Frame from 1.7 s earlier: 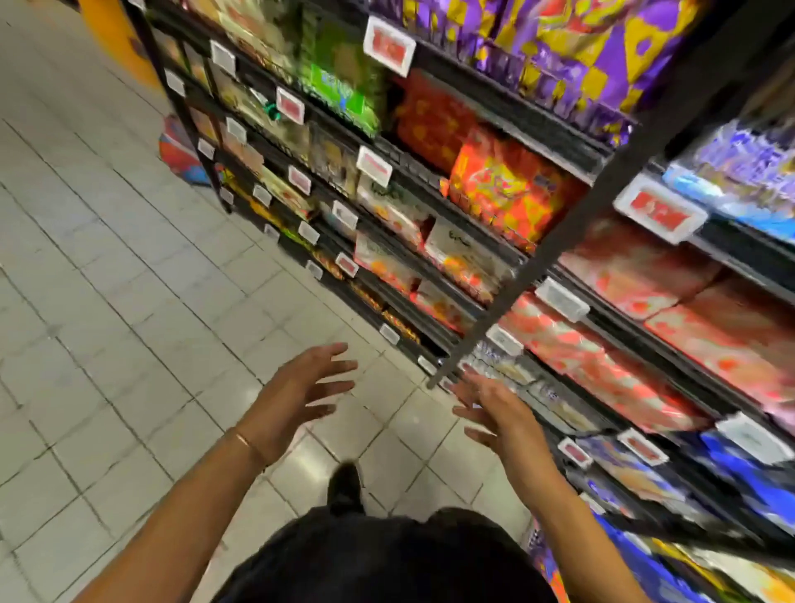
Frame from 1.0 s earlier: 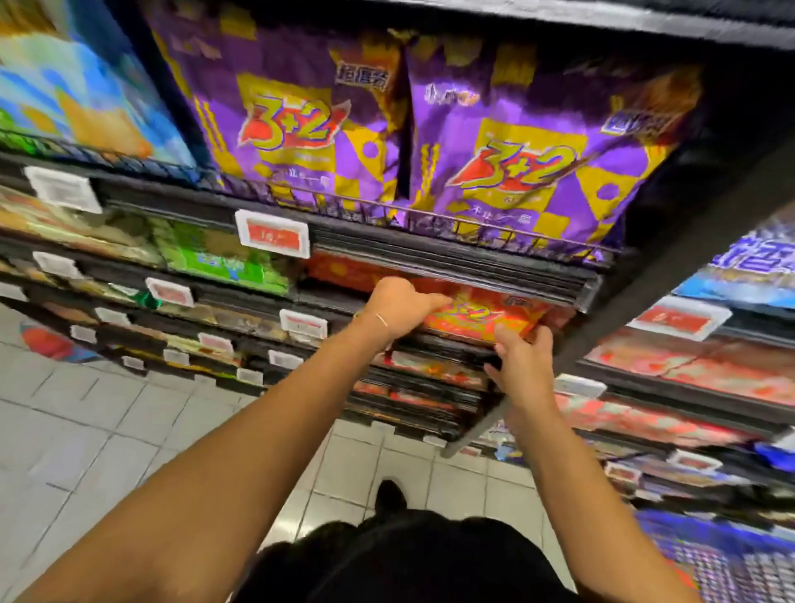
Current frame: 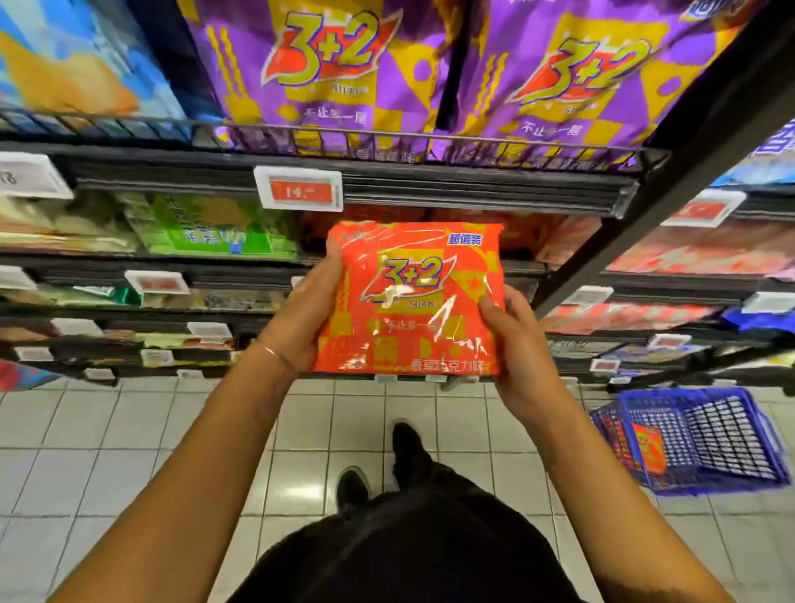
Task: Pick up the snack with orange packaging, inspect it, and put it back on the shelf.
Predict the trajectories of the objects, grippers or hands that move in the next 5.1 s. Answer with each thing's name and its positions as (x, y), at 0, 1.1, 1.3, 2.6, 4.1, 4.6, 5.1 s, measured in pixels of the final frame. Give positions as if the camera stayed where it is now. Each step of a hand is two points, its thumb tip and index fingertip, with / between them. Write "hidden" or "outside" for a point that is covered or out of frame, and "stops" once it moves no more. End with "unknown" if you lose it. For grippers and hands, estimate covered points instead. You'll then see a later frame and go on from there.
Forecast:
orange 3+2 biscuit pack: (412, 298) (531, 574) outside outside outside outside outside
left hand: (343, 239)/(377, 265) (448, 520)/(487, 528) (443, 539)/(491, 539) outside/(489, 565) (459, 597)/(525, 594) outside/(522, 550) (501, 590)/(552, 577)
right hand: (476, 298)/(479, 289) (588, 515)/(560, 522) (618, 549)/(584, 559) outside/(593, 542) (718, 566)/(643, 569) unknown

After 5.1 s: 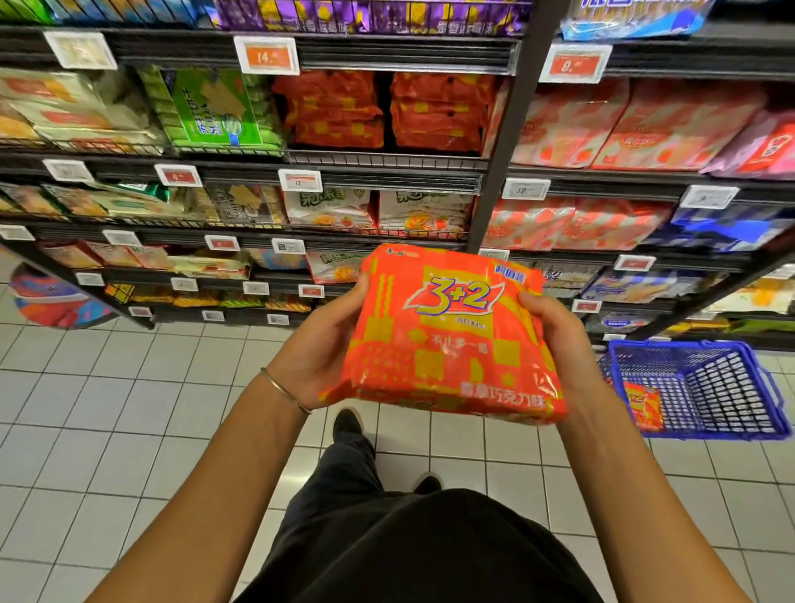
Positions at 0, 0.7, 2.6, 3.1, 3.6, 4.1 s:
orange 3+2 biscuit pack: (450, 333) (459, 322) (450, 318) (416, 319) (421, 312) (413, 295)
left hand: (370, 276)/(418, 290) (402, 300)/(407, 268) (415, 267)/(466, 285) (375, 255)/(398, 281) (377, 256)/(398, 282) (367, 283)/(402, 309)
right hand: (509, 297)/(488, 300) (533, 280)/(499, 275) (472, 311)/(444, 312) (439, 342)/(412, 372) (447, 337)/(419, 371) (503, 297)/(466, 339)

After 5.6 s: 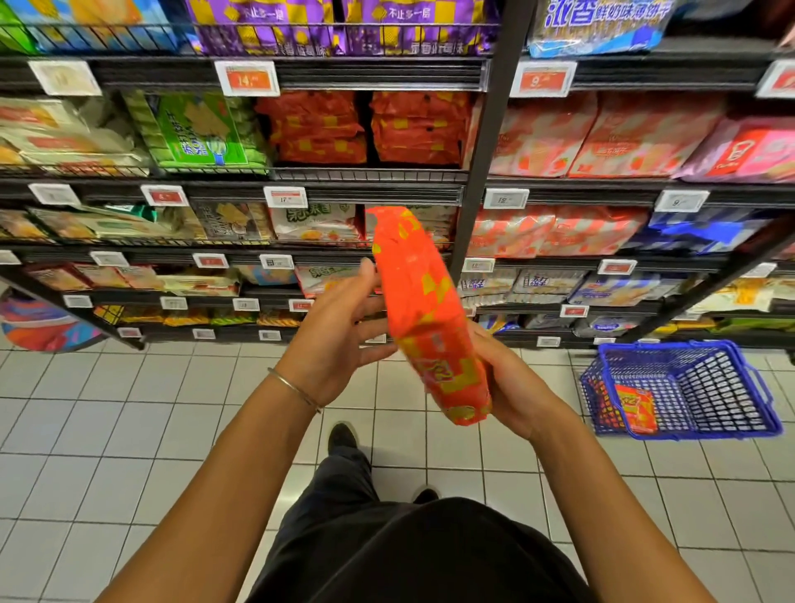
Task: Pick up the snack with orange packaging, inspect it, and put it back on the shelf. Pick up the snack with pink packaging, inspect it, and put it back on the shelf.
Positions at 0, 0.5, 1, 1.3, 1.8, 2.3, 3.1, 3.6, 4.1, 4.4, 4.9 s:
orange 3+2 biscuit pack: (429, 316) (423, 325) (417, 329) (413, 323) (391, 283) (391, 153) (400, 141) stops
left hand: (377, 261)/(400, 281) (394, 300)/(394, 291) (406, 325)/(427, 326) (401, 325)/(424, 341) (361, 248)/(349, 255) (361, 139)/(362, 134) (369, 138)/(359, 156) (414, 178)/(364, 139) (540, 169)/(517, 129) (559, 115)/(486, 134) (517, 124)/(504, 137)
right hand: (453, 331)/(433, 319) (485, 313)/(475, 299) (482, 283)/(459, 270) (477, 262)/(461, 261) (435, 263)/(434, 264) (437, 137)/(432, 136) (443, 138)/(443, 142) (506, 192)/(508, 184) (571, 137)/(582, 123) (575, 149)/(580, 136) (588, 152)/(598, 116)

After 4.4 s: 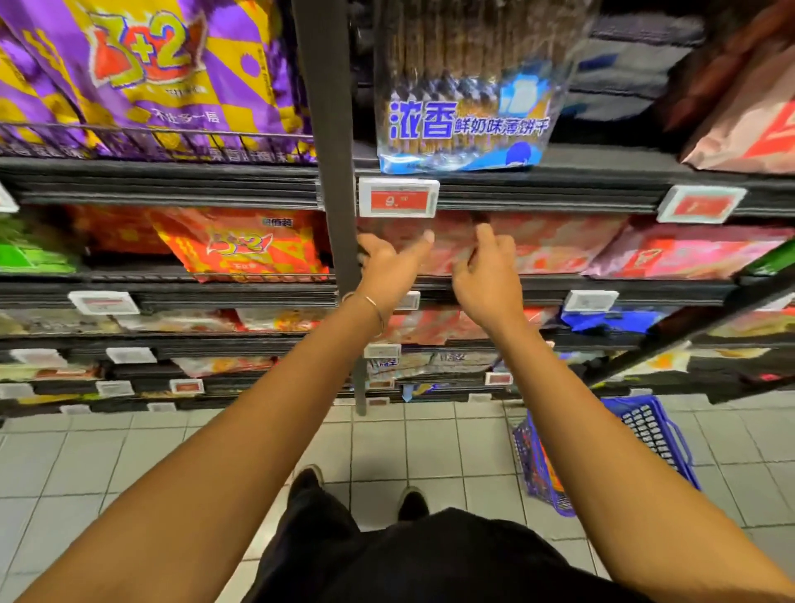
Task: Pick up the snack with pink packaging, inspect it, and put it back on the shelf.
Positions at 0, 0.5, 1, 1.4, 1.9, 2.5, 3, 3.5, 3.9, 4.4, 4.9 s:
pink strawberry wafer pack: (422, 246) (437, 247) (438, 249) (435, 267) (485, 289) (457, 356) (433, 389) (396, 410) (378, 397) (383, 390) (346, 425)
left hand: (434, 230)/(357, 236) (393, 227)/(384, 233) (435, 220)/(420, 233) (427, 227)/(378, 237) (410, 289)/(372, 278) (390, 340)/(406, 339) (324, 367)/(368, 373) (301, 393)/(347, 405) (258, 368)/(317, 360) (332, 387)/(344, 355) (251, 387)/(294, 383)
right hand: (461, 262)/(468, 245) (474, 271)/(486, 225) (477, 269)/(481, 233) (427, 307)/(471, 259) (526, 307)/(542, 279) (514, 334)/(489, 337) (492, 351)/(465, 355) (473, 336)/(440, 366) (463, 364)/(430, 378) (445, 394)/(415, 403) (444, 405)/(417, 430)

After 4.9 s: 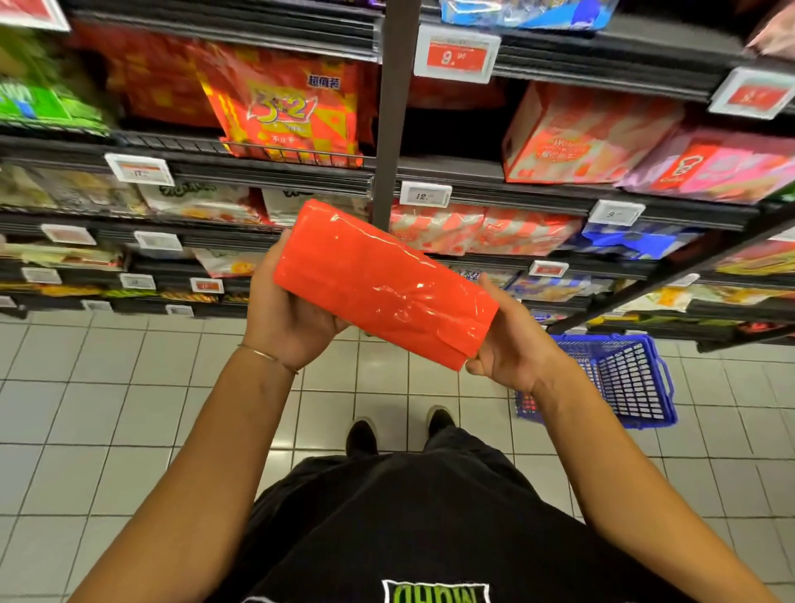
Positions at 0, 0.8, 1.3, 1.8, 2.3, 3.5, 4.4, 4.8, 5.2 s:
pink strawberry wafer pack: (385, 283) (390, 281) (434, 282) (417, 274) (420, 268) (404, 295) (400, 296) (420, 280) (415, 299)
left hand: (302, 234)/(341, 238) (313, 259)/(345, 263) (356, 271)/(413, 296) (351, 274)/(372, 263) (359, 260)/(351, 228) (352, 232)/(353, 227) (315, 211)/(335, 207) (344, 264)/(366, 252) (332, 250)/(383, 264)
right hand: (477, 273)/(448, 298) (481, 268)/(466, 239) (525, 225)/(476, 228) (507, 234)/(474, 238) (488, 249)/(479, 235) (485, 237)/(467, 214) (471, 210)/(481, 231) (493, 167)/(485, 188) (491, 192)/(453, 200)

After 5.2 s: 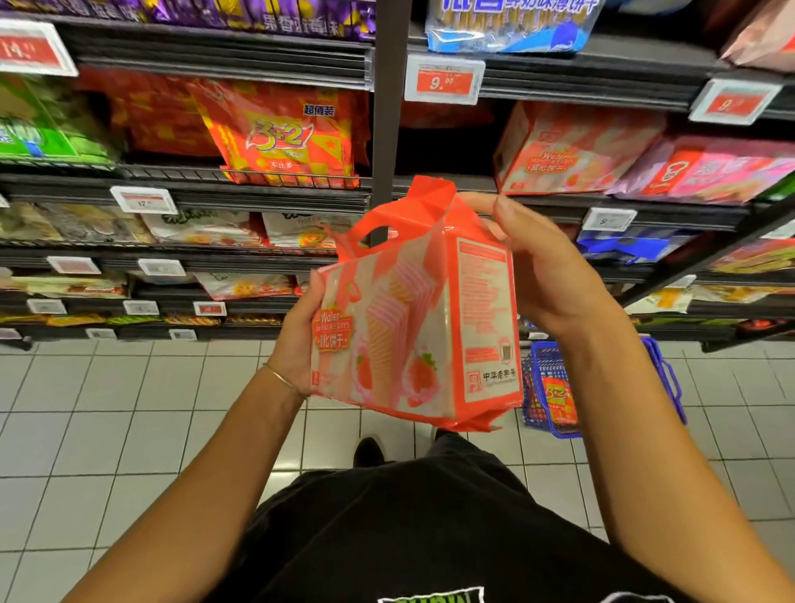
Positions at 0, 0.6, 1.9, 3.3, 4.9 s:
pink strawberry wafer pack: (416, 313) (408, 315) (393, 299) (382, 278) (391, 289)
left hand: (333, 270)/(383, 280) (341, 274)/(380, 284) (321, 254)/(364, 272) (339, 224)/(369, 234) (282, 259)/(339, 269)
right hand: (484, 208)/(448, 216) (473, 240)/(464, 257) (462, 258)/(448, 259) (450, 315)/(415, 313) (467, 245)/(426, 256)

